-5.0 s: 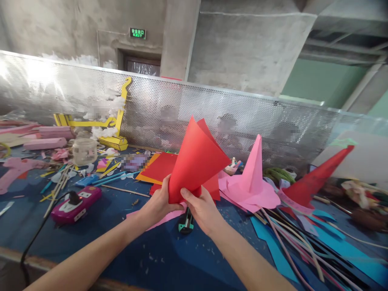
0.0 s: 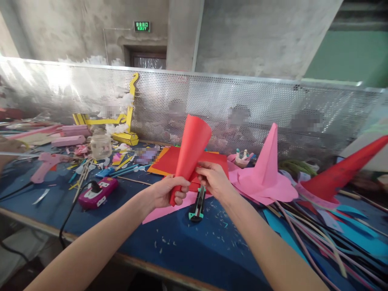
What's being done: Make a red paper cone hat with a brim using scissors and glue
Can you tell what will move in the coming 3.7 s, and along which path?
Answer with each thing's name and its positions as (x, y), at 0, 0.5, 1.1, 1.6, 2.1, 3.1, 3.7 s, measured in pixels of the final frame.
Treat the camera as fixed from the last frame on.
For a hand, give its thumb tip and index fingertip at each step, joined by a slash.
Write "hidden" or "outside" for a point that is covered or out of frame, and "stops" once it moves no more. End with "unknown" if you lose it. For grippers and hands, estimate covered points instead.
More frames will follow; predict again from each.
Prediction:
red paper sheet rolled into a cone: (190, 152) (184, 159) (177, 166) (182, 156) (194, 161) (202, 145) (206, 141)

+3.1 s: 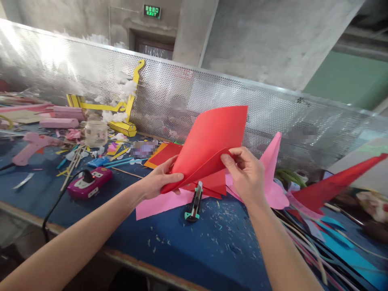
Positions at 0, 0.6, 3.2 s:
red paper sheet rolled into a cone: (209, 145) (213, 142) (219, 192)
left hand: (185, 176)/(187, 159) (186, 176)/(181, 151) (171, 217)/(175, 217)
right hand: (222, 156)/(225, 161) (219, 164)/(221, 166) (237, 171)/(234, 179)

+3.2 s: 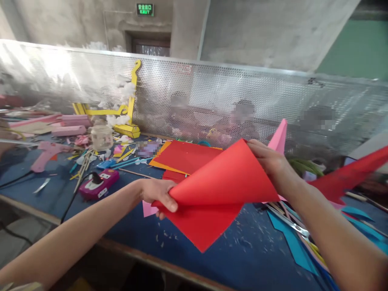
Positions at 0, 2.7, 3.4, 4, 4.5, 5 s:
red paper sheet rolled into a cone: (221, 186) (197, 158) (186, 149) (203, 150) (205, 165) (209, 179)
left hand: (174, 213)/(180, 213) (183, 192)/(184, 194) (185, 156)/(194, 164) (197, 174)/(189, 179) (188, 173)/(185, 197) (186, 183)/(185, 208)
right hand: (239, 164)/(237, 172) (232, 179)/(257, 154) (203, 163)/(200, 169) (206, 165)/(206, 158) (230, 158)/(229, 158) (237, 173)/(234, 167)

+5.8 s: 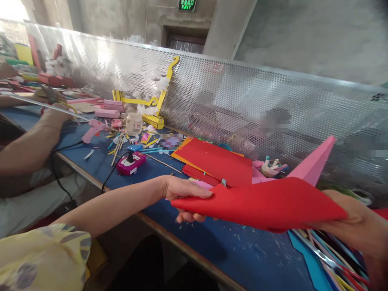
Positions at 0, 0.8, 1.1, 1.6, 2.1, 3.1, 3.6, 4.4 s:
red paper sheet rolled into a cone: (267, 204) (238, 169) (236, 164) (248, 171) (224, 139) (211, 144) (215, 139) (204, 134)
black and green utility knife: (221, 204) (221, 204) (221, 204) (221, 204) (219, 197) (228, 194) (233, 192) hidden
left hand: (216, 192)/(213, 218) (222, 181)/(215, 194) (225, 187)/(222, 191) (220, 174)/(221, 202) (219, 154)/(218, 168) (214, 158)/(222, 169) (224, 164)/(225, 175) (224, 162)/(223, 169)
right hand: (297, 218)/(303, 213) (234, 193)/(231, 195) (239, 186)/(238, 187) (238, 181)/(239, 181) (210, 207)/(207, 200) (212, 186)/(215, 192) (219, 186)/(212, 208) (223, 188)/(216, 190)

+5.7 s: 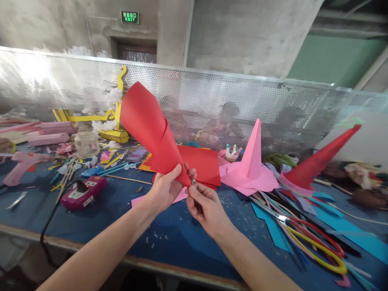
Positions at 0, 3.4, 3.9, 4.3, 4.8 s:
red paper sheet rolled into a cone: (154, 133) (215, 194) (209, 193) (212, 191) (204, 161)
left hand: (183, 164)/(185, 166) (160, 200)/(175, 196) (165, 211)/(176, 189) (169, 210)/(173, 209) (175, 194)/(174, 187)

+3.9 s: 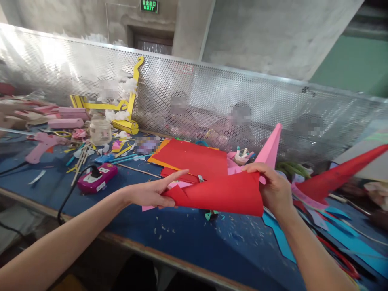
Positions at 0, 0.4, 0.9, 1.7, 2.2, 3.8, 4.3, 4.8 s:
red paper sheet rolled into a cone: (221, 194) (227, 193) (219, 161) (219, 163) (189, 146) (235, 151) (244, 210) (259, 198)
left hand: (175, 206)/(186, 185) (182, 206)/(183, 205) (186, 190)/(184, 183) (186, 194)/(198, 202) (178, 158)/(193, 167) (187, 184)/(186, 175) (183, 171)/(192, 171) (186, 189)/(191, 176)
right hand: (246, 175)/(246, 174) (253, 164)/(252, 171) (244, 157)/(239, 165) (251, 137)/(242, 136) (223, 157)/(222, 156) (240, 169)/(241, 160) unknown

